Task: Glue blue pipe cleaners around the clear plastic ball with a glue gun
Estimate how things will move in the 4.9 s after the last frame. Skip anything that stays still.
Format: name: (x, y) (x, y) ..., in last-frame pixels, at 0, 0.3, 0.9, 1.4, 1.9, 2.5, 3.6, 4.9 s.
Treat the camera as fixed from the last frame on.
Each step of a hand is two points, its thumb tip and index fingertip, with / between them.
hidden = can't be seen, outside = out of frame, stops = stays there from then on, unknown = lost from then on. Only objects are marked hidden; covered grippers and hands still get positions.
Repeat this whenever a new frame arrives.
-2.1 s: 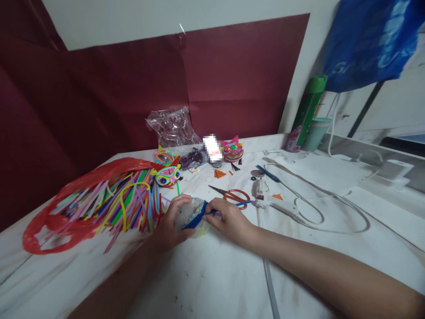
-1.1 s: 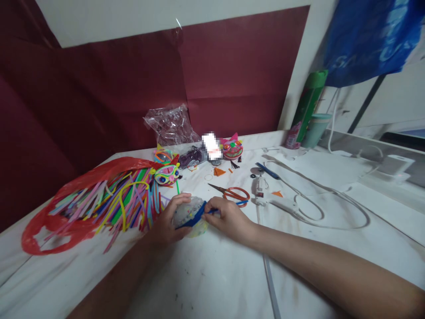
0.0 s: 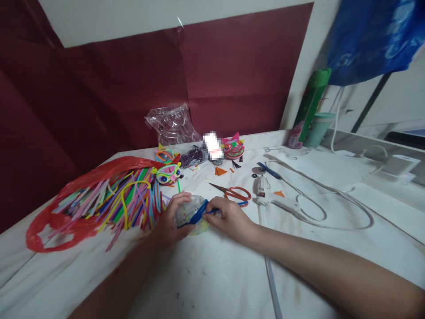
clear plastic ball: (192, 214) (192, 215) (190, 217) (191, 217) (193, 217) (192, 217) (186, 207) (189, 207)
blue pipe cleaner: (202, 213) (202, 213) (200, 214) (201, 215) (202, 216) (201, 215) (187, 190) (195, 201)
left hand: (194, 225)/(191, 202) (195, 225)/(191, 202) (192, 225)/(191, 204) (195, 226)/(194, 204) (198, 225)/(193, 205) (193, 230)/(193, 204) (180, 203)/(178, 191) (188, 215)/(181, 194)
right hand: (207, 215)/(208, 217) (207, 216)/(208, 218) (207, 216)/(206, 216) (206, 220)/(207, 220) (204, 222)/(206, 222) (205, 220)/(206, 220) (260, 165)/(258, 166) (263, 195)/(259, 203)

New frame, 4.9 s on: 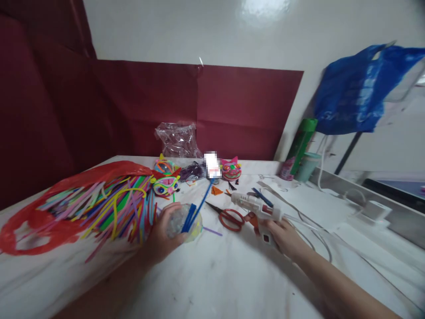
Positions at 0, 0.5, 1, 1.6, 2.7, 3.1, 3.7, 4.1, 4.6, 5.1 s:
blue pipe cleaner: (191, 218) (195, 228) (196, 229) (197, 229) stops
white glue gun: (259, 211) (235, 243) (235, 248) (236, 249) (236, 246) stops
left hand: (182, 232)/(179, 208) (184, 239)/(186, 214) (186, 239)/(190, 215) (185, 240)/(190, 215) (189, 241)/(198, 226) (190, 240)/(199, 231) stops
right hand: (259, 221)/(254, 229) (239, 256)/(236, 256) (238, 258)/(239, 261) (238, 257)/(239, 261) (240, 257)/(243, 259) (241, 256)/(245, 258) (242, 254)/(248, 259) (240, 254)/(245, 260) (239, 254)/(247, 263) (239, 252)/(247, 259)

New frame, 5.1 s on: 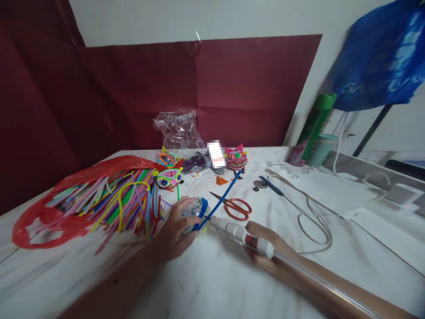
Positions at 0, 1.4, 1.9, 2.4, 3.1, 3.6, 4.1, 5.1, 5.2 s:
blue pipe cleaner: (204, 220) (204, 220) (204, 220) (204, 220) (204, 220) (204, 219) (199, 212) stops
white glue gun: (242, 237) (242, 239) (244, 234) (243, 235) (242, 238) (247, 232) (266, 203) (265, 207) (265, 207)
left hand: (193, 230)/(201, 223) (194, 230)/(200, 223) (194, 230)/(200, 223) (194, 230)/(200, 223) (194, 230)/(200, 222) (194, 229)/(200, 223) (190, 225)/(195, 216) (191, 227)/(198, 213) (191, 228)/(198, 213)
right hand: (246, 243)/(254, 251) (247, 249)/(256, 255) (246, 243)/(256, 249) (246, 244)/(257, 249) (246, 249)/(256, 253) (250, 239)/(256, 245) (273, 211)/(271, 210) (206, 220)/(208, 222) (206, 219)/(207, 222)

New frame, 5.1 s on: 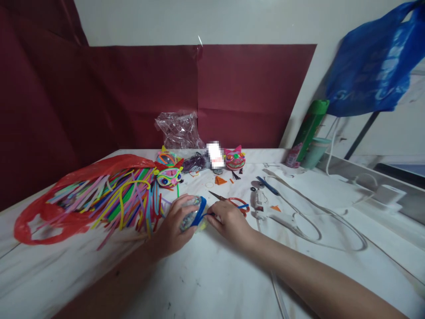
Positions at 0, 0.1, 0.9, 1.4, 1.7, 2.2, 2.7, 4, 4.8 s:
left hand: (191, 223)/(199, 210) (192, 224)/(199, 210) (194, 223)/(196, 208) (194, 224)/(197, 207) (195, 227)/(195, 208) (195, 223)/(194, 208) (191, 223)/(193, 208) (192, 226)/(189, 204) (195, 232)/(193, 207)

